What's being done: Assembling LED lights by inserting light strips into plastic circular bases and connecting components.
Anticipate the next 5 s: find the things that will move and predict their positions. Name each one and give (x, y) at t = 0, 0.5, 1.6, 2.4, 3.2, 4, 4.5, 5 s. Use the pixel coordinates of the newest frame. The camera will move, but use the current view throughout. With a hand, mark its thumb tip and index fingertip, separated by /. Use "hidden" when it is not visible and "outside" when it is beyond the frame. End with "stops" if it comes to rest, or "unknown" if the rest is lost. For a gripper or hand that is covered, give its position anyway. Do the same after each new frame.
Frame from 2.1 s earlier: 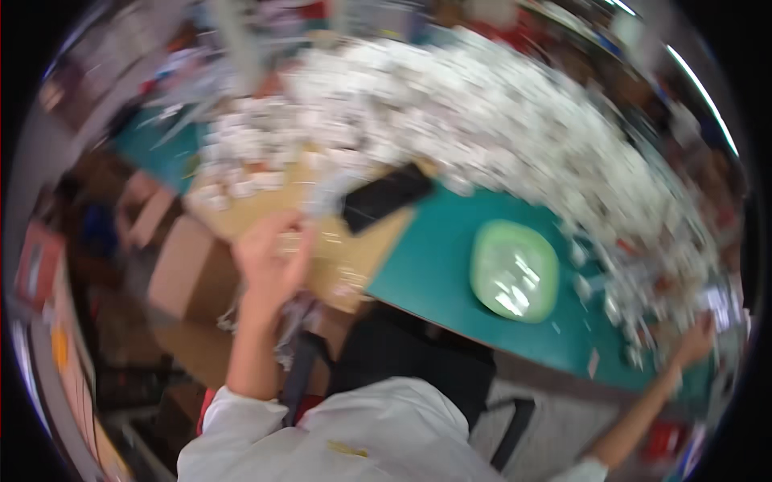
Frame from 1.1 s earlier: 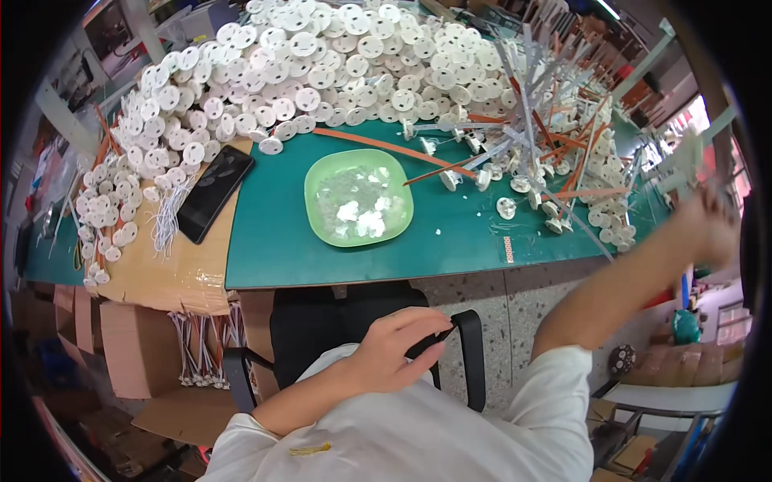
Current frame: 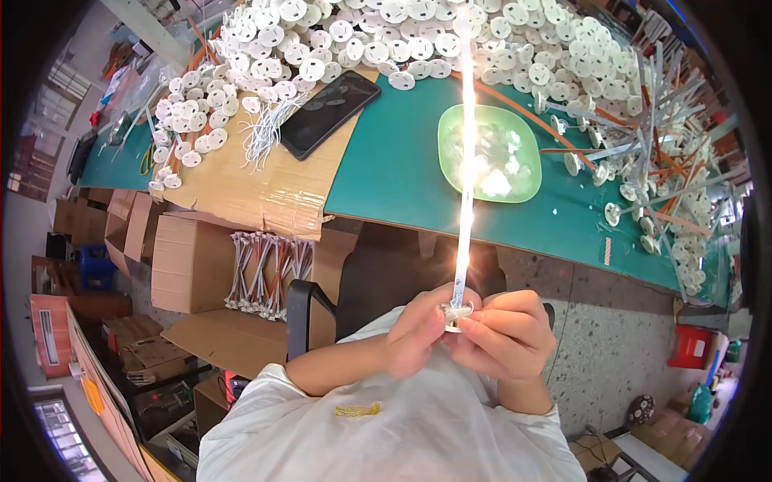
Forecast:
LED strip with round white base: (466, 211) (415, 182) (276, 144) (312, 214) (338, 211) (330, 202) (347, 219) (316, 205)
left hand: (435, 305)/(477, 308) (400, 304)/(446, 297) (316, 244)/(360, 214) (383, 278)/(421, 235) (389, 278)/(435, 239) (395, 272)/(423, 228) (417, 296)/(444, 250) (410, 295)/(440, 256)
right hand: (457, 323)/(463, 322) (437, 311)/(437, 303) (425, 247)/(442, 209) (426, 283)/(430, 280) (434, 281)/(438, 276) (428, 279)/(430, 271) (445, 289)/(446, 289) (427, 290)/(428, 286)

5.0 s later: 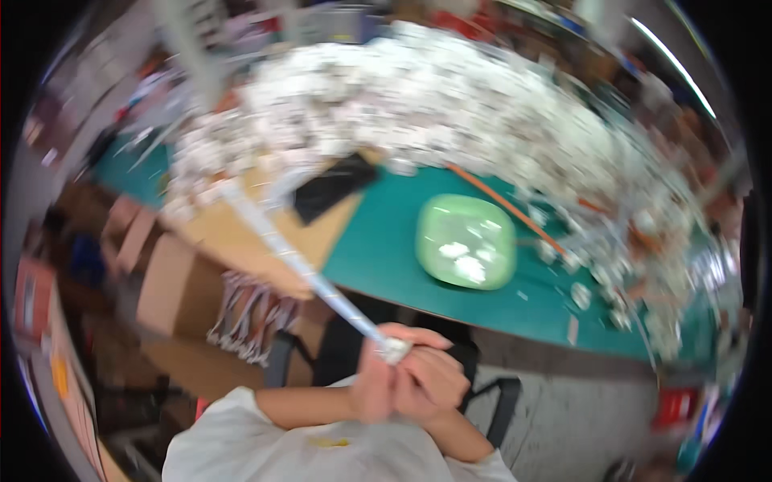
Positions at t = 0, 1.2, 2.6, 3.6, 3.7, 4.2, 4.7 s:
LED strip with round white base: (314, 277) (288, 309) (353, 333) (339, 320) (340, 319) (342, 301) (356, 299)
left hand: (382, 363)/(411, 334) (283, 369)/(348, 351) (317, 361)/(390, 333) (325, 362)/(403, 348) (331, 367)/(407, 349) (351, 384)/(422, 359) (357, 382)/(430, 361)
right hand: (398, 360)/(399, 357) (365, 382)/(372, 370) (406, 399)/(411, 345) (395, 389)/(396, 358) (395, 386)/(397, 358) (397, 384)/(402, 358) (408, 385)/(406, 362)

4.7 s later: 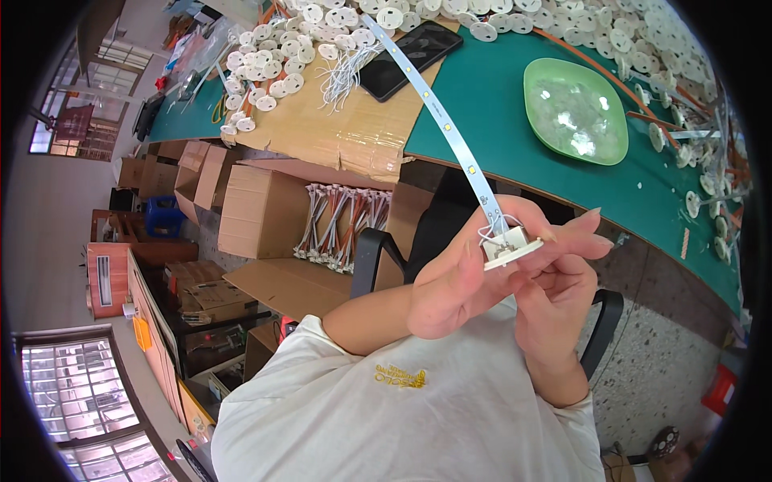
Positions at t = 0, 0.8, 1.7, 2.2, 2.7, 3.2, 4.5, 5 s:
LED strip with round white base: hidden hidden hidden hidden (700, 269) (664, 49) outside outside
left hand: (456, 258)/(555, 235) (249, 36)/(254, 43) (400, 36)/(387, 47) (461, 96)/(440, 126) (588, 306)/(605, 277) (628, 152)/(635, 225) (539, 36)/(556, 57) (538, 25)/(538, 9)
right hand: (517, 278)/(517, 244) (677, 251)/(692, 224) unknown

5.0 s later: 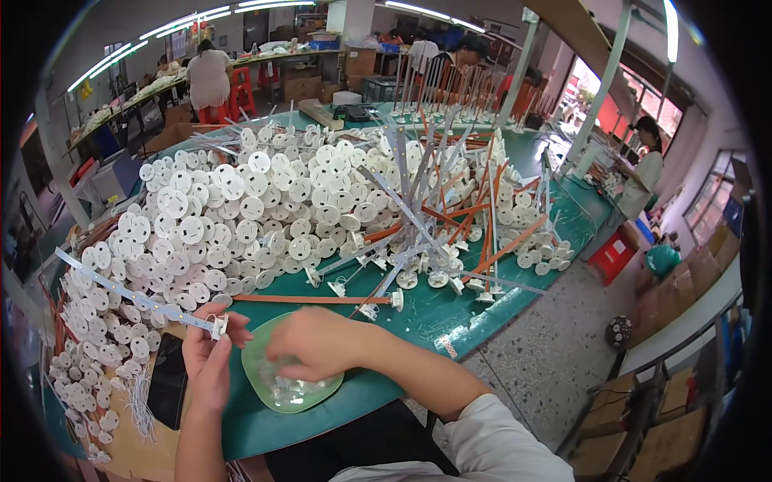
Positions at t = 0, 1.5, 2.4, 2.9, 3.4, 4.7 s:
LED strip with round white base: (147, 301) (172, 344) (173, 344) (179, 349) (94, 332) (54, 315)
left hand: (228, 339)/(225, 306) (252, 393)/(227, 333) (257, 400)/(231, 352) (281, 391)/(255, 352) (187, 381)/(158, 318) (80, 328)/(79, 338)
right hand: (289, 368)/(279, 356) (262, 369)/(259, 365) (259, 378)/(253, 375) (275, 366)/(275, 366) (343, 345)/(340, 323) (387, 349)/(392, 348)

